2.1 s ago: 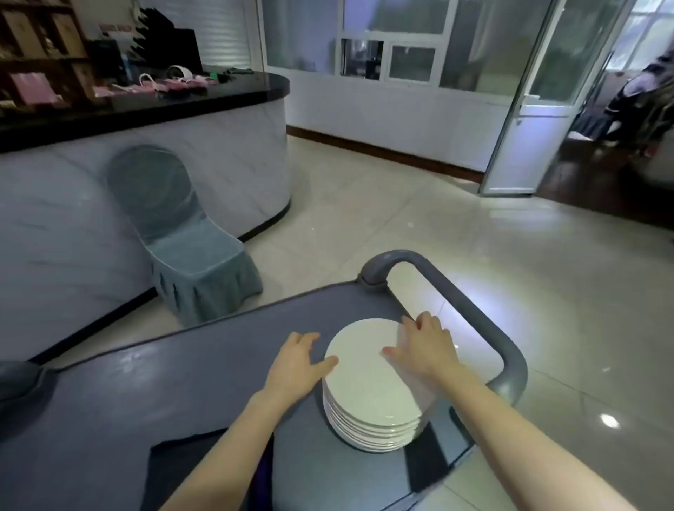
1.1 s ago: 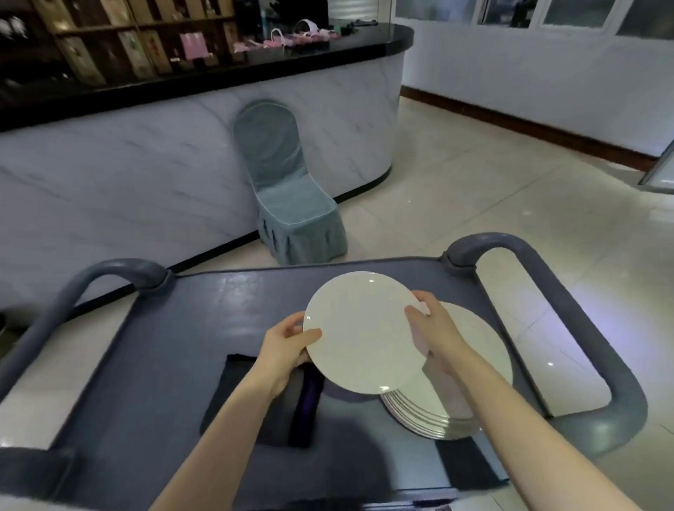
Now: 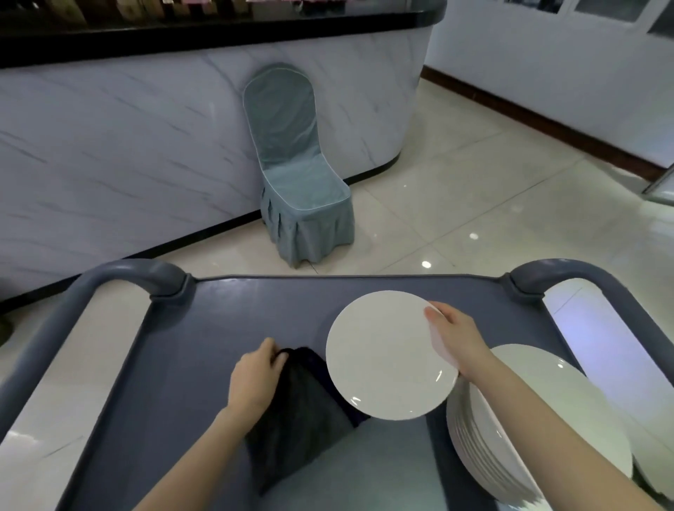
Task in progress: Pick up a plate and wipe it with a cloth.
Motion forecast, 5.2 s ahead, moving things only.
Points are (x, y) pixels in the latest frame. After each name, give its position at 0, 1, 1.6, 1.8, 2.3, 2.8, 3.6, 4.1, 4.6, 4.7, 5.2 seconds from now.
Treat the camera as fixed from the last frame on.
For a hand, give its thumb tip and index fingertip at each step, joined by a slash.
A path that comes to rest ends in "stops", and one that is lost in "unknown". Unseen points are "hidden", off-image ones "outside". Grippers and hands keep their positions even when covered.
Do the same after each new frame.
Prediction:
white round plate: (392, 355) (341, 346) (369, 339) (359, 337) (373, 335) (364, 339) (376, 331) (376, 331) (358, 348) (374, 335) (352, 367)
purple and dark gray cloth: (300, 413) (286, 357) (314, 380) (340, 401) (343, 395) (325, 392) (326, 382) (321, 380) (330, 383) stops
left hand: (282, 351)/(272, 361) (314, 385)/(334, 371) (348, 370)/(363, 332) (371, 388)/(400, 366) (358, 372)/(360, 333) (342, 334)/(339, 291) (356, 367)/(360, 322) (355, 350)/(353, 305) (353, 324)/(350, 284) (354, 342)/(350, 299) (363, 319)/(354, 276)
right hand: (428, 308)/(418, 308) (390, 317)/(376, 323) (427, 309)/(409, 316) (424, 308)/(406, 311) (434, 306)/(418, 317) (427, 308)/(407, 326) (442, 300)/(420, 321) (440, 299)/(421, 324) (422, 310)/(399, 332) (436, 300)/(416, 318) (395, 315)/(377, 339)

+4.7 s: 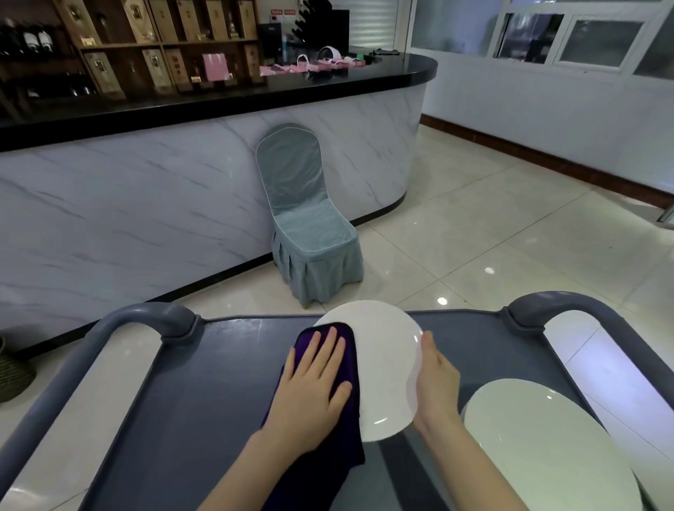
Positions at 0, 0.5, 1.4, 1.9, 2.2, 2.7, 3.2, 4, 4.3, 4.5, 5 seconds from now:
white round plate: (365, 370) (343, 402) (361, 407) (360, 382) (366, 430) (348, 385) (361, 413) (354, 417) (356, 440) (344, 383) (353, 422)
purple and dark gray cloth: (316, 419) (317, 418) (306, 430) (307, 435) (306, 437) (310, 443) (297, 429) (295, 453) (293, 451) (299, 445) (277, 443)
left hand: (345, 377)/(340, 334) (352, 353)/(345, 312) (323, 348)/(319, 360) (309, 351)/(311, 371) (339, 363)/(334, 372) (294, 363)/(299, 393) (316, 354)/(316, 371) (303, 378)/(297, 407) (325, 374)/(320, 388) (292, 362)/(299, 385) (324, 358)/(310, 378)
right hand: (422, 334)/(404, 352) (383, 349)/(367, 374) (387, 336)/(378, 355) (402, 330)/(390, 343) (365, 348)/(385, 373) (394, 352)/(392, 354) (385, 340)/(399, 371) (390, 355)/(398, 388) (354, 358)/(376, 386) (403, 343)/(395, 376) (355, 355)/(378, 375)

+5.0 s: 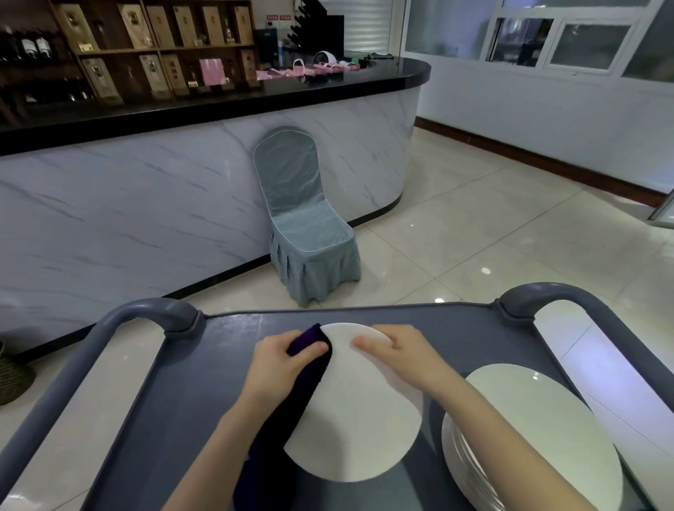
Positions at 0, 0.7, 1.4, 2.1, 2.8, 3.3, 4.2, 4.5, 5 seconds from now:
white round plate: (351, 401) (357, 394) (338, 351) (348, 390) (347, 406) (329, 357) (337, 371) (343, 375) (320, 347)
purple and dark gray cloth: (279, 421) (285, 418) (289, 411) (275, 413) (271, 420) (282, 418) (265, 415) (274, 409) (280, 412)
left hand: (323, 343)/(310, 362) (316, 345)/(315, 353) (288, 334)/(296, 343) (314, 331)/(307, 346) (332, 347)/(314, 361) (278, 335)/(284, 360) (297, 324)/(289, 346) (301, 323)/(298, 341) (266, 331)/(273, 358)
right hand: (352, 339)/(374, 358) (361, 325)/(391, 348) (381, 304)/(392, 340) (345, 319)/(381, 337) (331, 332)/(354, 352) (382, 324)/(370, 342) (350, 303)/(350, 305) (350, 313)/(373, 335) (363, 333)/(373, 311)

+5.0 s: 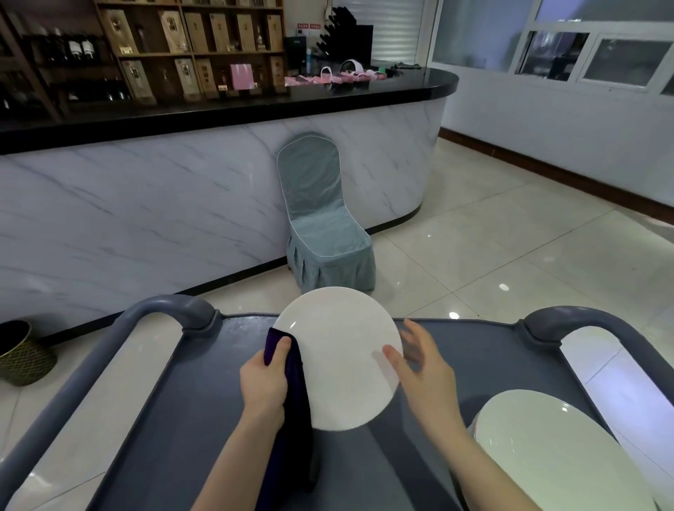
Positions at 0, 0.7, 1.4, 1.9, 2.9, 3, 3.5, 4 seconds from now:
white round plate: (337, 358) (340, 351) (362, 336) (377, 367) (369, 332) (359, 344) (383, 333) (391, 344)
purple and dark gray cloth: (293, 421) (269, 417) (327, 371) (332, 371) (332, 373) (332, 368) (330, 386) (342, 383)
left hand: (284, 337)/(289, 364) (284, 331)/(291, 339) (350, 313)/(331, 277) (365, 320)/(368, 282) (396, 346)/(405, 303) (392, 326)/(404, 290) (381, 367)/(381, 319) (389, 354)/(392, 309)
right hand: (383, 347)/(394, 325) (373, 381)/(352, 371) (379, 319)/(364, 337) (402, 323)/(384, 342) (414, 314)/(393, 312) (407, 321)/(385, 319) (433, 302)/(409, 311) (437, 313)/(413, 319)

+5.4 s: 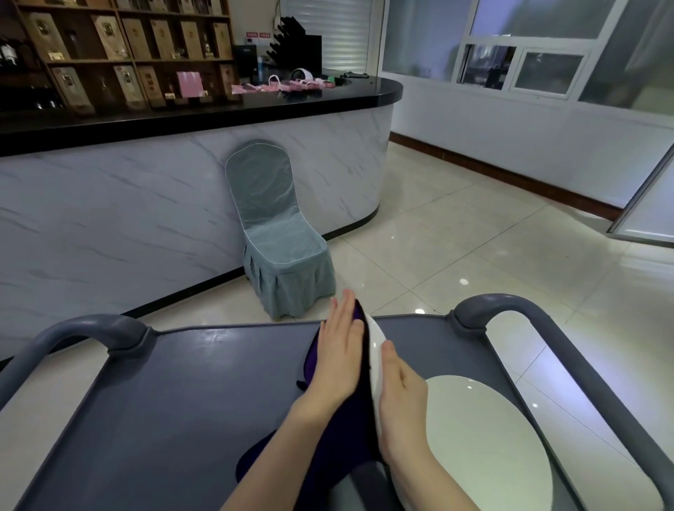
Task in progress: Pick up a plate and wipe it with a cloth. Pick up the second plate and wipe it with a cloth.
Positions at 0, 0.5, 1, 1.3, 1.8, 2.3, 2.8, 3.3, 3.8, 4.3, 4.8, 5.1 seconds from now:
white round plate: (375, 374) (327, 354) (227, 385) (185, 407) (153, 435) stops
white round plate: (479, 449) (479, 449) (479, 449) (479, 449) (479, 449) (479, 449) (479, 449) (459, 463) (405, 416) (385, 412) (348, 415) (332, 392)
purple and dark gray cloth: (335, 416) (295, 455) (295, 455) (295, 455) (295, 455) (295, 455) (295, 455) (295, 455) (295, 455) (293, 458) (243, 405) (254, 404)
left hand: (355, 321)/(352, 290) (275, 345)/(277, 345) (176, 392)/(190, 386) (128, 424)/(134, 409) (93, 466)/(105, 446) (141, 430)/(145, 406) (393, 412)/(395, 400) (417, 420)/(412, 399) (361, 386)/(358, 367) (280, 425)/(268, 404) (248, 331)/(240, 347) (308, 413)/(332, 412)
right hand: (386, 343)/(372, 381) (342, 341)/(344, 373) (264, 379)/(277, 346) (236, 411)/(231, 392) (212, 430)/(203, 421) (224, 421)/(221, 408) (464, 439)/(469, 420) (501, 455)/(524, 420) (446, 392)/(452, 374) (426, 380)/(418, 370) (387, 373)/(374, 382) (377, 358)/(362, 378)

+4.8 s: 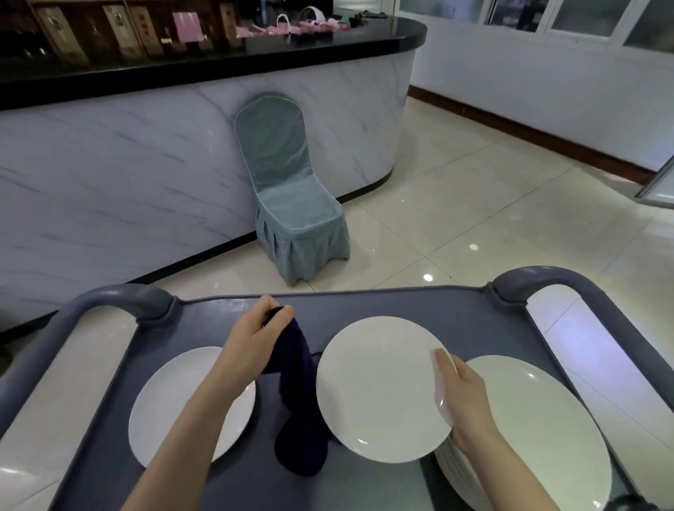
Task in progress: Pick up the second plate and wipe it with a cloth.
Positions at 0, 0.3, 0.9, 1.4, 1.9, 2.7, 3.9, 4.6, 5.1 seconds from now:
white round plate: (386, 389) (371, 367) (354, 366) (359, 363) (364, 360) (353, 369) (358, 365) (362, 372) (366, 360)
purple and dark gray cloth: (297, 390) (306, 387) (334, 384) (325, 382) (323, 360) (319, 362) (317, 360) (318, 370) (306, 376)
left hand: (291, 308)/(282, 325) (361, 395)/(385, 394) (396, 393)/(394, 352) (355, 355)/(342, 322) (343, 352)/(355, 315) (360, 360)/(380, 322) (371, 367)/(397, 328) (391, 400)/(416, 361) (357, 367)/(368, 325)
right hand: (435, 352)/(420, 361) (426, 337)/(411, 357) (414, 341)/(392, 344) (418, 341)/(396, 352) (425, 335)/(402, 343) (413, 324)/(404, 354) (412, 315)/(392, 331) (411, 318)/(389, 330) (424, 312)/(409, 340)

